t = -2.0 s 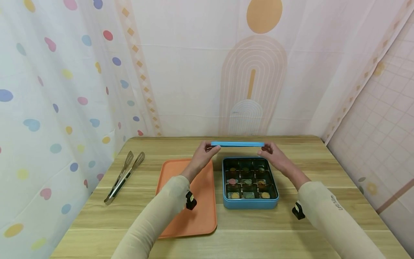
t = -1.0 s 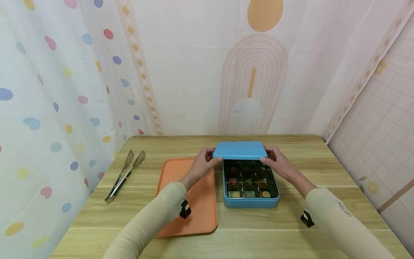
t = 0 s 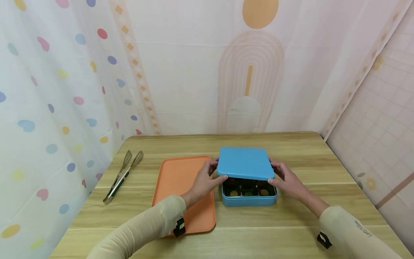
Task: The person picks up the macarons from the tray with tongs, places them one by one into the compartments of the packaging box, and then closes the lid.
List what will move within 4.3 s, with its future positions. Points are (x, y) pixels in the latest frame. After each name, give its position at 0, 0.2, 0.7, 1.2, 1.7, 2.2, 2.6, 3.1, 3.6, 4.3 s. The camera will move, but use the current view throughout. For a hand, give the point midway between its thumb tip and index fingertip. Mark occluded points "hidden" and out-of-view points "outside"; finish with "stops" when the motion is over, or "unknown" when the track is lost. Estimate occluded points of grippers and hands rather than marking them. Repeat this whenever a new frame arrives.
blue square box lid: (245, 163) (246, 166) (248, 171) stops
left hand: (214, 170) (215, 173) (217, 180) (217, 187) (217, 187) (215, 177) (216, 169) stops
right hand: (259, 170) (259, 172) (260, 179) (261, 184) (260, 182) (260, 176) (256, 170) unknown

